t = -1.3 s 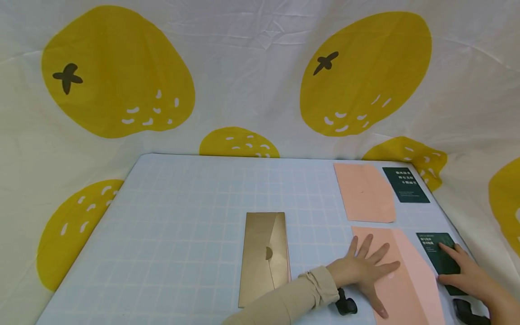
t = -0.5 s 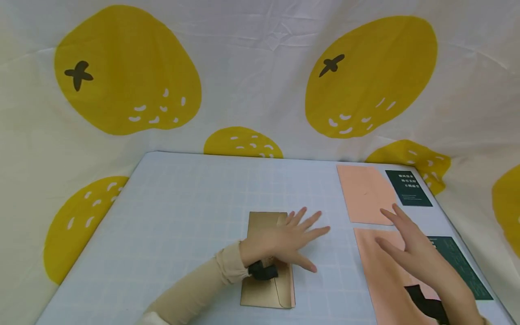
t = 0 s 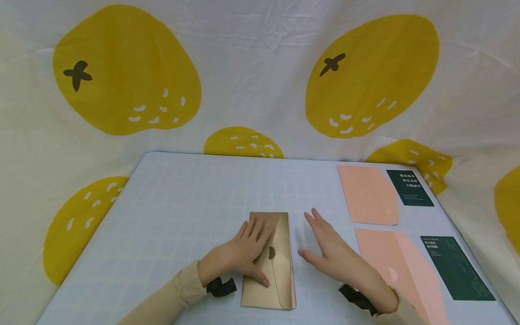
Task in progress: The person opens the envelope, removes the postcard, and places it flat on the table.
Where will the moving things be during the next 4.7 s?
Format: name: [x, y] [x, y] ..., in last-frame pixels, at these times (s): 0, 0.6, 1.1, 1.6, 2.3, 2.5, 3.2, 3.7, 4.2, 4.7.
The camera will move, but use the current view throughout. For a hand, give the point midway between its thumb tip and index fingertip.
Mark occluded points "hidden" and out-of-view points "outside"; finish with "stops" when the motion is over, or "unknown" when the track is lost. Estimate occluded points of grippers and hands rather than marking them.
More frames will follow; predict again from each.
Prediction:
right hand: [302, 234] [274, 265] [275, 266] [275, 266] [275, 264] [276, 263] [293, 261] [294, 265] unknown

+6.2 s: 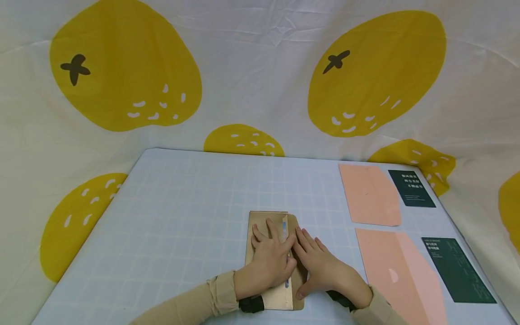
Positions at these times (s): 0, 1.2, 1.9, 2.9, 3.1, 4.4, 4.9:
left hand: [290, 246] [291, 248] [289, 248] [290, 245] [289, 247] [285, 248] [283, 259]

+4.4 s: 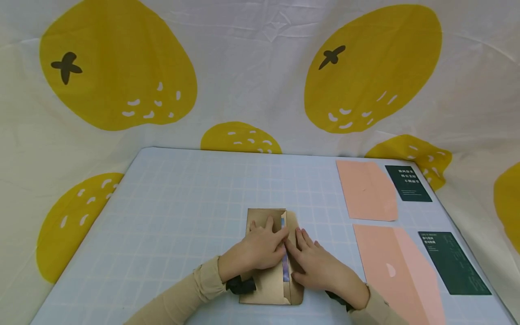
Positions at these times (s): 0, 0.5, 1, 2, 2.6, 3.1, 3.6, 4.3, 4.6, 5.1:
kitten postcard: [285, 264] [285, 264] [285, 254] [286, 253] [290, 254] [302, 262] [320, 261] [336, 259] stops
left hand: [283, 245] [281, 257] [281, 254] [280, 257] [282, 261] [283, 259] [278, 267] [274, 282] [276, 286] [276, 278]
right hand: [288, 258] [291, 251] [287, 257] [288, 263] [296, 267] [314, 275] [343, 274] [358, 270] [341, 269] [333, 274]

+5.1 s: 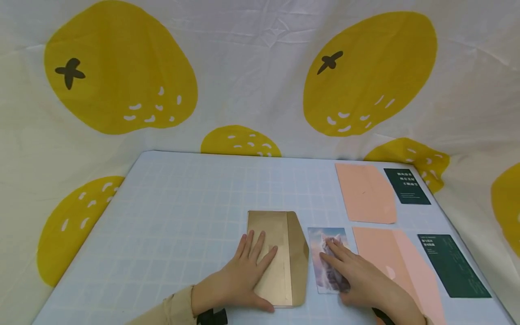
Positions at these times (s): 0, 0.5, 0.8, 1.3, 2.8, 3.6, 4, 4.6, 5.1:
gold envelope: [272, 258] [271, 236] [271, 225] [268, 211] [227, 191] [207, 188] [208, 189] [179, 188] [164, 186]
kitten postcard: [331, 260] [327, 242] [324, 232] [318, 214] [300, 191] [265, 185] [257, 186] [242, 186] [227, 186]
left hand: [276, 280] [274, 254] [273, 243] [269, 227] [226, 204] [214, 195] [229, 185] [199, 190] [185, 188]
right hand: [332, 276] [327, 257] [324, 245] [317, 227] [297, 203] [261, 198] [253, 199] [234, 199] [217, 200]

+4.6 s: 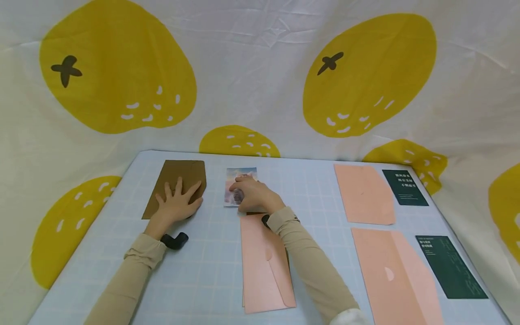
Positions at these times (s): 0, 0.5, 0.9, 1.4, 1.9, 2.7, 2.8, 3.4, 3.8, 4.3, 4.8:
gold envelope: [177, 189] [162, 186] [157, 187] stops
kitten postcard: [241, 187] [226, 187] [214, 186] stops
left hand: [198, 190] [183, 189] [179, 188] [178, 187] [180, 184] [251, 229] [255, 239] [265, 267] stops
right hand: [233, 200] [216, 201] [205, 200] [204, 197] [212, 187] [274, 202] [276, 212] [276, 268] [274, 276] stops

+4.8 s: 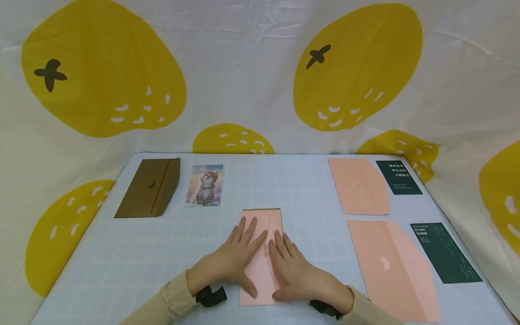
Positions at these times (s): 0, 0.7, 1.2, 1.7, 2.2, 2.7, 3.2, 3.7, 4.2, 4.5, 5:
right hand: [270, 271] [271, 272] [271, 271] [272, 268] [279, 258] [263, 274] [277, 266] [288, 257] [285, 264] stops

